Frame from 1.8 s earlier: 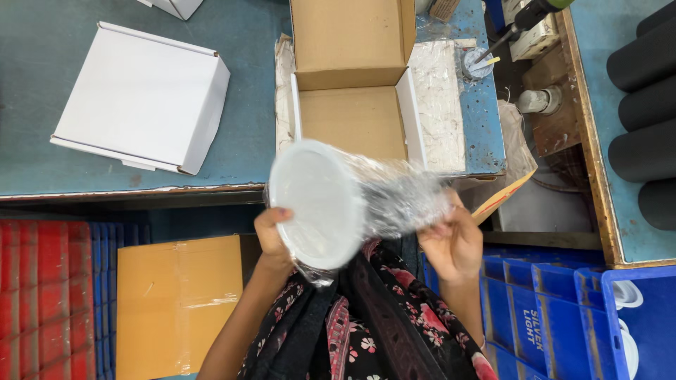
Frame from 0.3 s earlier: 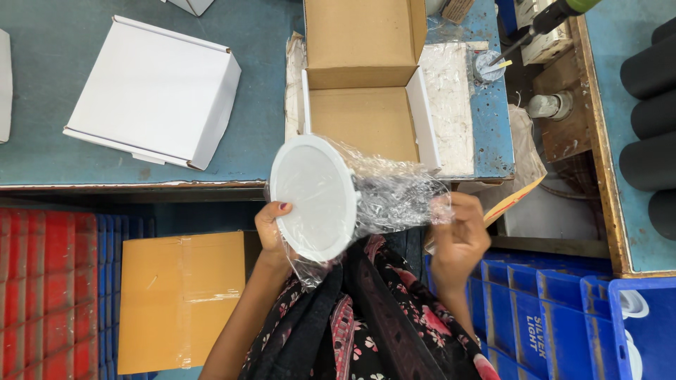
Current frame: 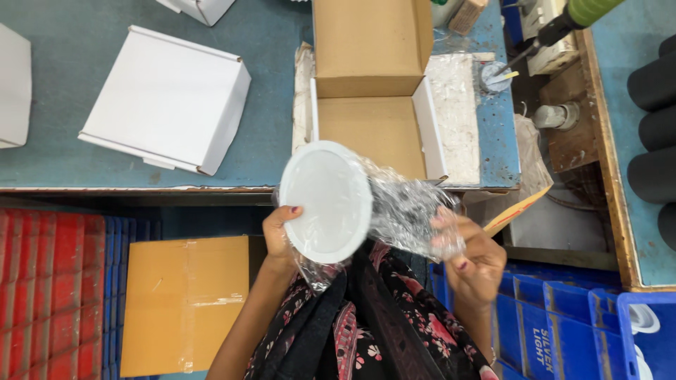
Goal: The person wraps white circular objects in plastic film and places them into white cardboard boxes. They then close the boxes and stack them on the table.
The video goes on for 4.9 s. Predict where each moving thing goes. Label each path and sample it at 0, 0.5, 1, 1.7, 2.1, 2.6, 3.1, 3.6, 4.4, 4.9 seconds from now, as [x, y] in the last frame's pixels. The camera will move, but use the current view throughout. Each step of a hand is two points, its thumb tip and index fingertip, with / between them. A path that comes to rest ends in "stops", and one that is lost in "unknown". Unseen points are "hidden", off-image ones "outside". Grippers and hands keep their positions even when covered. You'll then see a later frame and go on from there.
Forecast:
round white panel light: [325, 202] [348, 217] [356, 219] [380, 228] [423, 207] [407, 208] [399, 205] [390, 203] [383, 181] [381, 162]
clear plastic film bag: [389, 209] [357, 225] [375, 223] [384, 227] [274, 209] [327, 288] [345, 290] [348, 289] [373, 291] [388, 288]
left hand: [296, 209]/[317, 191] [310, 220]/[323, 207] [321, 223]/[331, 196] [318, 202]/[338, 208] [188, 190]/[189, 172] [337, 219]/[362, 208] [351, 209]/[364, 219] [349, 225]/[357, 218] [349, 222]/[355, 205] [367, 214]/[373, 204]
right hand: [459, 260]/[450, 257] [418, 251]/[405, 247] [431, 247]/[418, 237] [418, 231]/[418, 216] [469, 217]/[452, 205] [454, 218]/[433, 205] [446, 213]/[427, 201] [450, 218]/[424, 204] [412, 234]/[420, 184] [402, 199]/[402, 174]

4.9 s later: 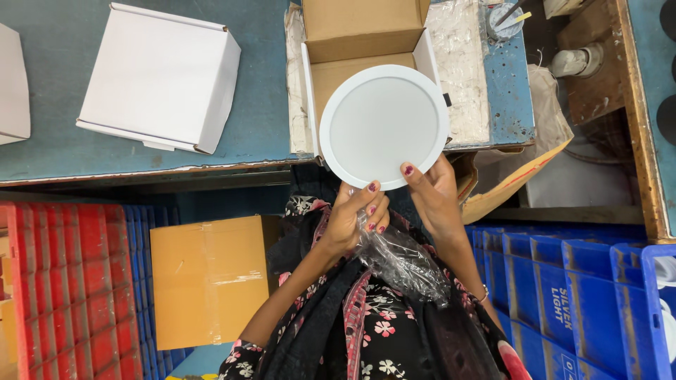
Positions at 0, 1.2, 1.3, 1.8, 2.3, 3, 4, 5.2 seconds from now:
round white panel light: [384, 128] [450, 59] [449, 69] [480, 120] [457, 108] [535, 172] [412, 185] [389, 88]
clear plastic film bag: [399, 259] [316, 178] [301, 143] [334, 79] [355, 63] [343, 68] [392, 49] [405, 106]
left hand: [373, 184]/[379, 174] [188, 105]/[218, 83] [160, 72]/[188, 42] outside [342, 16]/outside [381, 113]/[372, 93] [460, 171]/[505, 134] [399, 129]/[400, 124]
right hand: [408, 166]/[407, 140] [465, 103]/[470, 75] [464, 109]/[468, 85] [515, 128]/[505, 112] [490, 112]/[486, 103] [570, 172]/[558, 153] [462, 163]/[445, 161] [387, 160]/[388, 161]

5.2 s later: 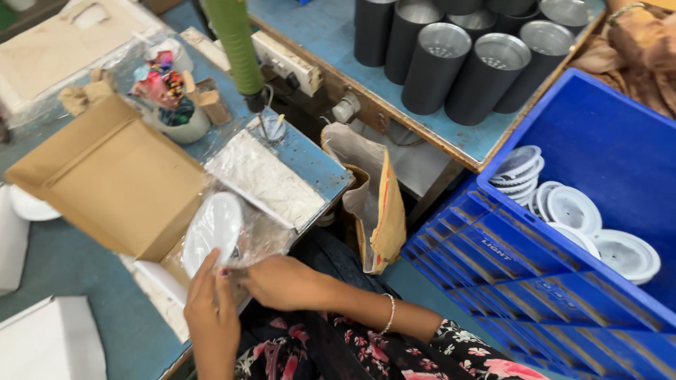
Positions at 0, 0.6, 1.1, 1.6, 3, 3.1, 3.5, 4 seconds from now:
round white panel light: [213, 234] [206, 234] [198, 266] [120, 359] hidden hidden outside outside
clear plastic film bag: [238, 234] [203, 238] [200, 282] [121, 379] hidden hidden outside outside
white cardboard box: [169, 216] [157, 214] [180, 231] [97, 274] hidden hidden outside outside
white cardboard box: [48, 343] [48, 343] [48, 343] [48, 343] [25, 373] [23, 375] [13, 378] outside
left hand: [220, 271]/[225, 262] [247, 273]/[245, 265] [216, 323]/[186, 324] outside unknown
right hand: [248, 287]/[255, 284] [256, 227]/[254, 197] [277, 239]/[267, 221] [266, 285]/[251, 259] [277, 309]/[270, 307] [272, 298]/[270, 292] [225, 275]/[219, 265] [233, 271]/[225, 256]

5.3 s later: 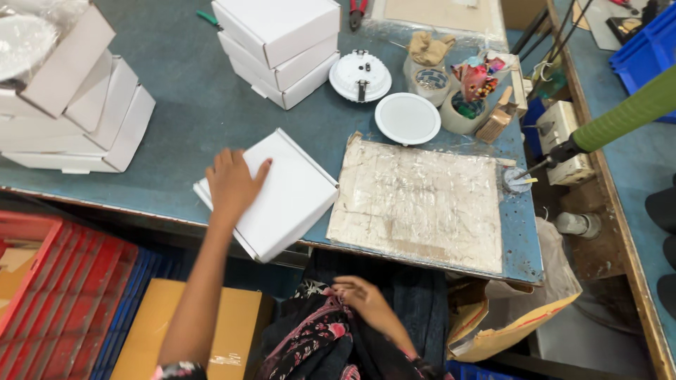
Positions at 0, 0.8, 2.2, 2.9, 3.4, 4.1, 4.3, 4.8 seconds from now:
white cardboard box: [268, 194] [375, 229] [400, 176] [404, 174] [407, 169] stops
round white panel light: hidden hidden [401, 222] [403, 219] [418, 333] [394, 355] [391, 359] [395, 351]
clear plastic film bag: hidden hidden [401, 216] [402, 213] [412, 327] [393, 345] [392, 351] [396, 342]
left hand: [268, 164]/[241, 155] [327, 219]/[323, 197] [357, 200]/[356, 179] [357, 199]/[358, 186] [365, 267]/[383, 246] [398, 357]/[407, 336] [394, 343]/[389, 340] [395, 318]/[383, 327]
right hand: [343, 293]/[337, 279] [399, 265]/[387, 253] [396, 158]/[394, 138] [422, 212]/[417, 206] [423, 302]/[423, 305] [389, 337]/[384, 331] [393, 342]/[391, 337] [396, 336]/[397, 326]

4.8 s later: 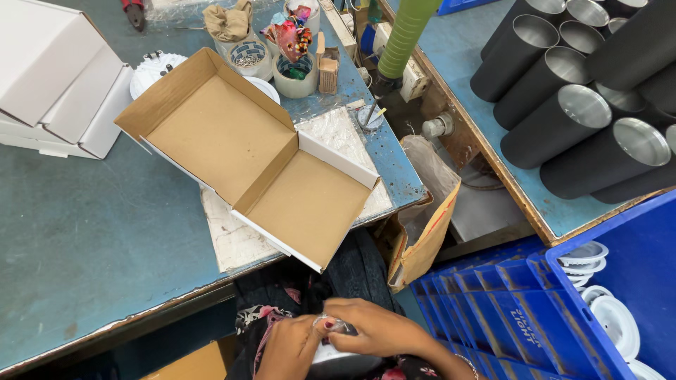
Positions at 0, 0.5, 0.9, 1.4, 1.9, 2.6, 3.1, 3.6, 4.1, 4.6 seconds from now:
round white panel light: [340, 351] [337, 326] [342, 298] [295, 287] [280, 272] [282, 287] [276, 264] [274, 270] [316, 298] [363, 255]
clear plastic film bag: [336, 344] [334, 319] [361, 278] [314, 281] [306, 265] [312, 280] [308, 259] [281, 271] [319, 289] [235, 304]
left hand: [328, 320]/[325, 331] [302, 300]/[326, 301] [318, 305]/[336, 284] [273, 304]/[276, 277] [256, 290]/[261, 263] [250, 301]/[265, 269] [251, 283]/[253, 254] [250, 289]/[251, 270] [280, 295]/[290, 294] [159, 298]/[151, 286]
right hand: [330, 343]/[329, 330] [337, 331]/[360, 317] [386, 260]/[374, 252] [370, 250]/[370, 248] [377, 254]/[375, 240] [364, 281]/[366, 253] [384, 249]/[383, 244] [356, 288]/[337, 293] [363, 285]/[356, 284] [400, 245]/[386, 253]

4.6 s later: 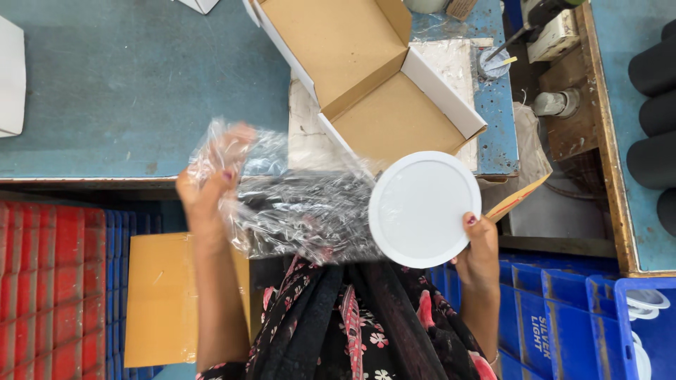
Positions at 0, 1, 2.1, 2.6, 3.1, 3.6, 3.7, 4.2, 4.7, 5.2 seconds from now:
white cardboard box: [368, 84] [368, 84] [368, 84] [378, 98] [189, 90] [201, 70] [211, 66] [296, 62] [373, 139] [361, 138]
round white panel light: [425, 209] [410, 191] [417, 199] [491, 204] [419, 1] outside stops
clear plastic film bag: [290, 206] [364, 270] [362, 258] [361, 247] [287, 259] [294, 247] [299, 246] [351, 264] [599, 170] [488, 154]
left hand: [226, 172]/[220, 157] [357, 196]/[368, 213] [347, 174]/[364, 197] [336, 176]/[330, 160] [217, 216]/[206, 202] [227, 198]/[219, 187] [233, 193]/[226, 183] [308, 176]/[300, 159] [308, 163]/[303, 163] [320, 154]/[262, 94]
right hand: [472, 214]/[449, 216] [471, 198]/[431, 207] [463, 208]/[442, 202] [544, 225]/[522, 199] [422, 36]/[437, 9] [387, 23]/outside [387, 39]/outside [339, 247]/[336, 234] [588, 234]/[606, 210] [484, 191]/[480, 160]

